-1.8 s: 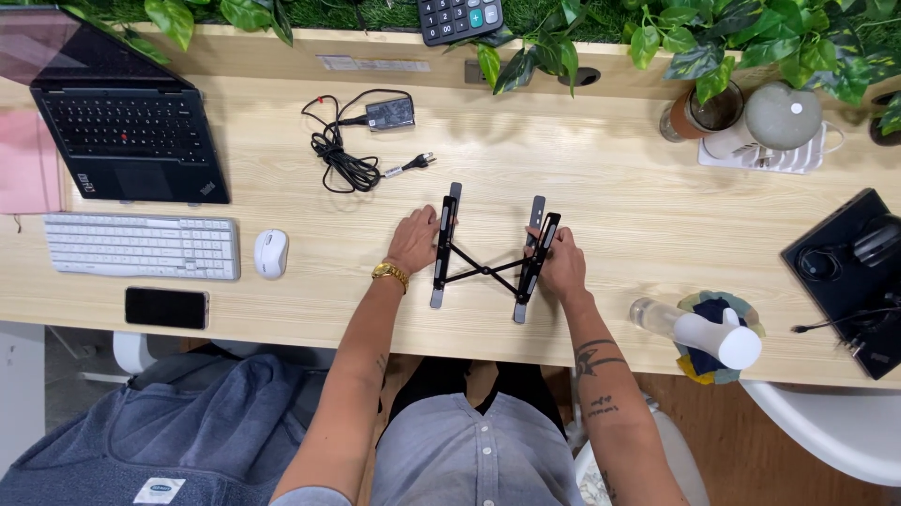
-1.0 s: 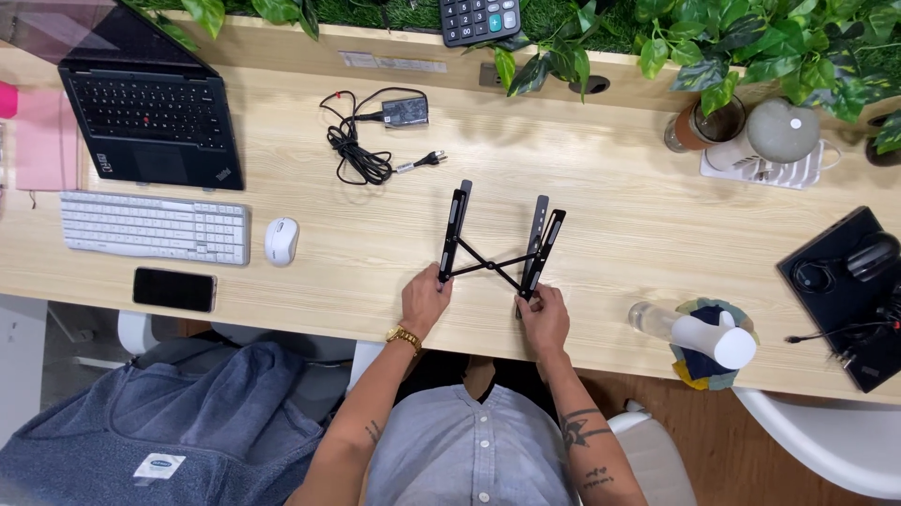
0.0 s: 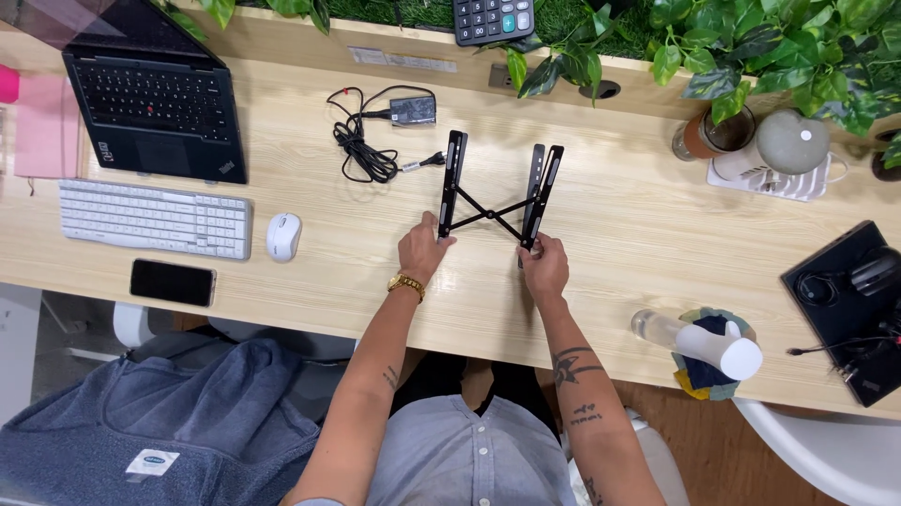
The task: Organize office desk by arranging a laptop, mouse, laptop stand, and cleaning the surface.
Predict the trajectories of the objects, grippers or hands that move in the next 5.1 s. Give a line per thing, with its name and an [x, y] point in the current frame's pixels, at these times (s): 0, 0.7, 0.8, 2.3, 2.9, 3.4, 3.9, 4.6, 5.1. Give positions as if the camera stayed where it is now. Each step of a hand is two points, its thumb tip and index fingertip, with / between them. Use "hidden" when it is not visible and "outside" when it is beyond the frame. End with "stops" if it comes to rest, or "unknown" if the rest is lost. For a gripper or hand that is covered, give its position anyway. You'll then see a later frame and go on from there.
black wired mouse: [876, 271] [876, 271] [876, 271] [854, 247] [840, 202] [652, 274] [578, 303] [572, 294] [568, 285]
black power adapter with wrapped cable: [878, 342] [878, 342] [878, 342] [858, 299] [880, 264] [787, 196] [654, 175] [591, 135] [591, 123]
left hand: [452, 238]/[434, 228] [702, 229]/[695, 223] [754, 235]/[747, 228] [815, 271]/[816, 235] [796, 226]/[791, 183] [608, 282]/[649, 257] [559, 297]/[587, 292] [568, 312]/[592, 285] [572, 316]/[558, 265]
right hand: [518, 249]/[534, 234] [697, 227]/[703, 210] [745, 235]/[752, 217] [826, 298]/[852, 309] [855, 267]/[861, 265] [760, 224]/[783, 191] [665, 201]/[655, 153] [602, 154]/[591, 118] [606, 144]/[600, 101]

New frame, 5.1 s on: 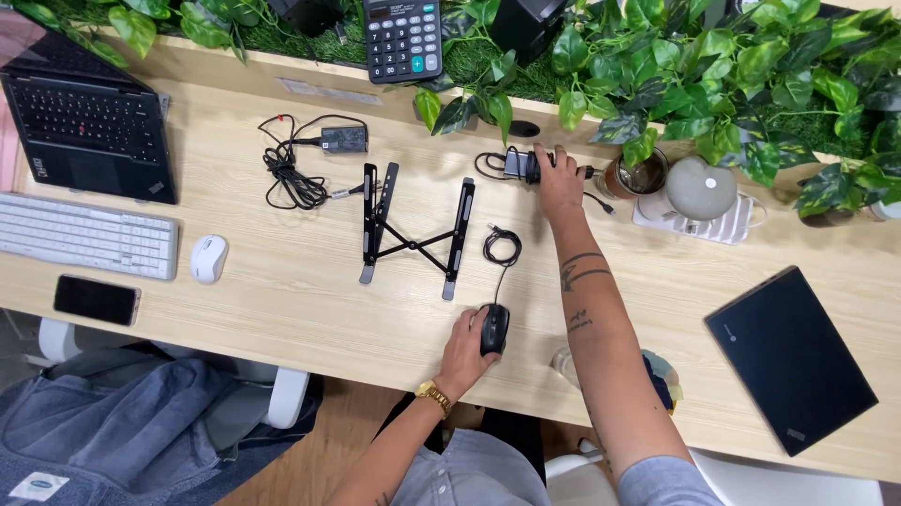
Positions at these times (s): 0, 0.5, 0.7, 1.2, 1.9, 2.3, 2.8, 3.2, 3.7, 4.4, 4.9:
black wired mouse: [494, 329] [501, 351] stops
black power adapter with wrapped cable: [525, 166] [545, 178] stops
closed dark ThinkPad laptop: [791, 360] [791, 360] [791, 360] [791, 360] [765, 352] [771, 354] [829, 299] [670, 231] [452, 233] [443, 242] [439, 246]
left hand: [500, 360]/[486, 307] [576, 312]/[575, 276] [645, 304]/[654, 283] [739, 315]/[734, 290] [725, 293]/[695, 270] [733, 296]/[701, 277] [753, 229]/[721, 202] [560, 182]/[530, 159] [365, 217]/[347, 199] [380, 231]/[368, 214] [377, 234]/[366, 222]
right hand: [547, 185]/[538, 143] [635, 202]/[635, 183] [695, 253]/[697, 237] [799, 392]/[805, 387] [813, 399]/[808, 406] [823, 394]/[820, 408] outside [774, 250]/[792, 253] [537, 238]/[560, 234] [508, 247]/[531, 242] [501, 249]/[524, 245]

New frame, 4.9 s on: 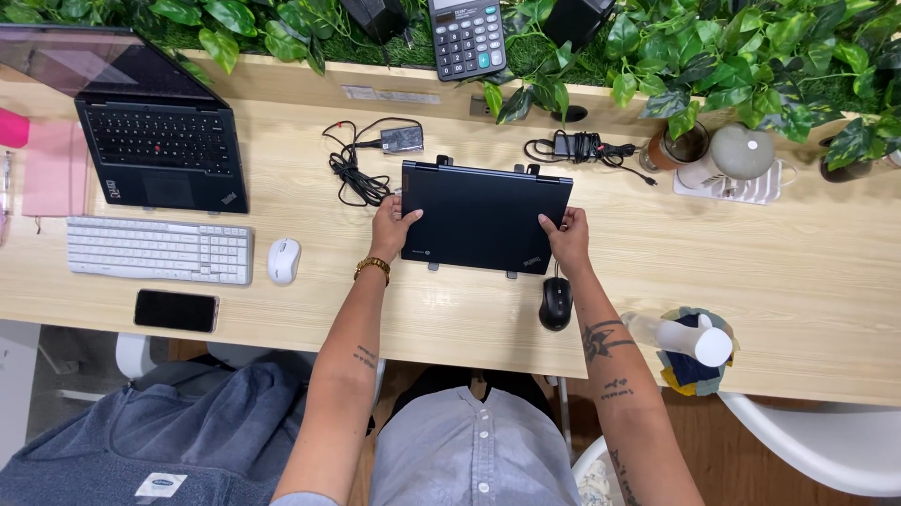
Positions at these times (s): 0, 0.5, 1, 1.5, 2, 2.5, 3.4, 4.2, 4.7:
closed dark ThinkPad laptop: [483, 216] [479, 216] [460, 215] stops
white swivel chair with floral cushion: [598, 478] [598, 478] [598, 478] [598, 478] [598, 478] [598, 478] [594, 474] [582, 494] [545, 476]
left hand: [422, 212]/[410, 203] [428, 210]/[390, 188] [490, 232]/[476, 248] [562, 373]/[553, 375] outside outside outside outside outside
right hand: [539, 215]/[559, 210] [545, 219]/[568, 203] [550, 251]/[567, 234] [576, 361]/[576, 348] [625, 485]/[629, 466] outside outside outside outside

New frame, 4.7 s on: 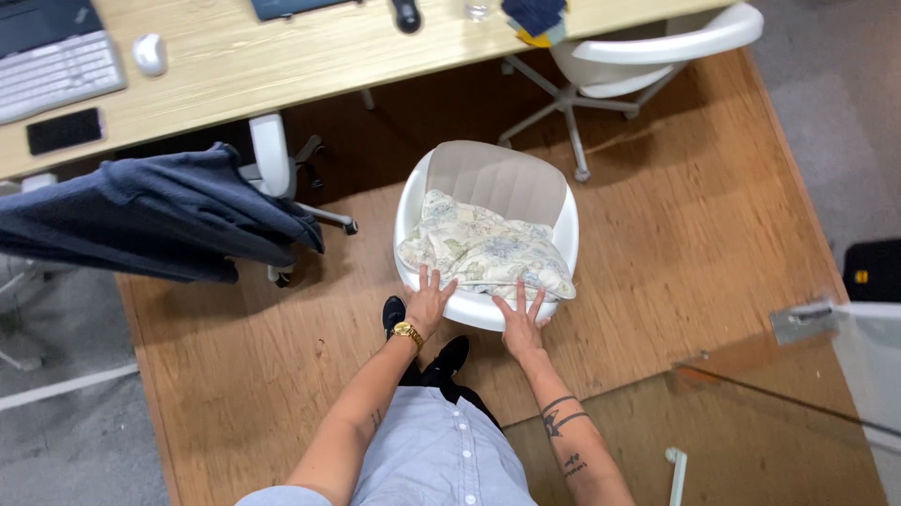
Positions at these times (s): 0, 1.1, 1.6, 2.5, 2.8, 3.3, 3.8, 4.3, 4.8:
white swivel chair with floral cushion: [487, 236] [405, 155] [394, 129] [386, 115] [395, 119] stops
left hand: [439, 301]/[456, 278] [362, 212]/[381, 180] [361, 163]/[374, 136] [391, 158]/[375, 127] [426, 190]/[432, 174] [520, 206]/[529, 201] [604, 101]/[614, 70] [619, 109]/[628, 65] [606, 108]/[622, 74]
right hand: [514, 328]/[491, 300] [447, 202]/[420, 187] [433, 144]/[410, 132] [429, 170]/[429, 124] [442, 194]/[445, 168] [534, 208]/[532, 193] [645, 107]/[649, 91] [669, 83]/[659, 50] [661, 86]/[651, 71]

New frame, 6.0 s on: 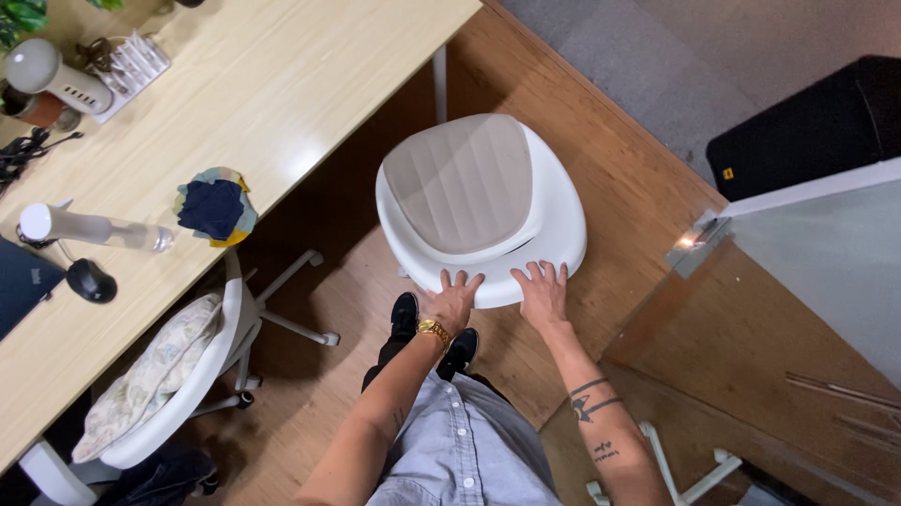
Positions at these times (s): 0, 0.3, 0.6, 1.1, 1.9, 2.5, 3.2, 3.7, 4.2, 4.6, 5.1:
white swivel chair with beige seat: [479, 208] [517, 224] [538, 237] [551, 247] [538, 194] stops
clear spray bottle with white top: [92, 229] [92, 229] [92, 229] [92, 229] [92, 229] [92, 229] [167, 162] [181, 157] stops
navy, grey and yellow patchwork cloth: [214, 207] [214, 207] [214, 207] [214, 207] [214, 207] [242, 215] [266, 153] [282, 151] stops
grey dome lamp with white organizer tray: [77, 77] [77, 77] [77, 77] [77, 77] [77, 77] [77, 77] [77, 77] [79, 76] [99, 75] [105, 70] [74, 69]
glass mug with brown sleeve: [34, 108] [34, 108] [34, 108] [34, 108] [34, 108] [34, 108] [34, 108] [34, 108] [34, 108] [81, 108] [75, 135]
left hand: [461, 305]/[482, 275] [473, 308]/[503, 286] [479, 298]/[507, 288] [477, 293]/[504, 276] [304, 268]/[302, 265] [168, 230]/[82, 246] [186, 154]/[158, 155] [172, 200]/[144, 168] [113, 145]/[66, 124] [113, 132]/[103, 126] [107, 155]/[99, 153]
right hand: [531, 293]/[513, 270] [543, 323]/[534, 295] [537, 337]/[537, 307] [514, 335]/[527, 298] [355, 267]/[343, 252] [271, 228]/[244, 214] [275, 158]/[264, 151] [138, 117]/[135, 83] [128, 115]/[130, 83] [144, 107]/[144, 85] [120, 106]/[114, 85]

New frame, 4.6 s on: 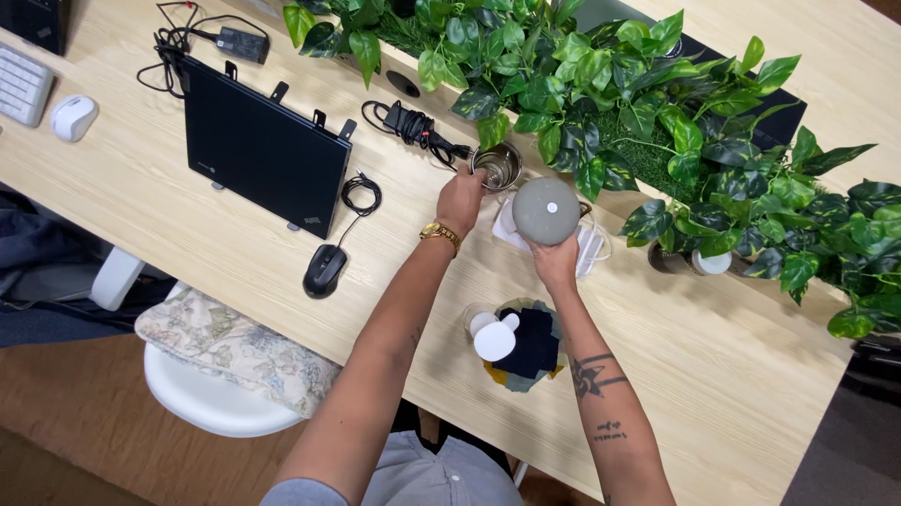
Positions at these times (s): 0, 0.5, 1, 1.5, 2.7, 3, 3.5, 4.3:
clear spray bottle with white top: [490, 335] [490, 335] [490, 335] [490, 335] [490, 335] [490, 335] [490, 335] [462, 342]
grey dome lamp with white organizer tray: [549, 222] [543, 227] [474, 227] [302, 293] [208, 308] [204, 305] [214, 295] [214, 295]
glass mug with brown sleeve: [496, 167] [467, 195] [376, 230] [236, 289] [180, 245] [150, 250] [146, 243] [146, 243]
left hand: [481, 191]/[484, 178] [456, 217]/[456, 207] [382, 256]/[374, 252] [253, 309]/[242, 305] [187, 271]/[177, 261] [155, 273]/[134, 250] [336, 281]/[328, 253] [495, 342]/[485, 316]
right hand: [520, 232]/[542, 216] [516, 239]/[535, 220] [449, 251]/[461, 213] [323, 312]/[316, 281] [221, 342]/[213, 299] [234, 326]/[217, 288] [329, 323]/[329, 301] [499, 367]/[507, 332]

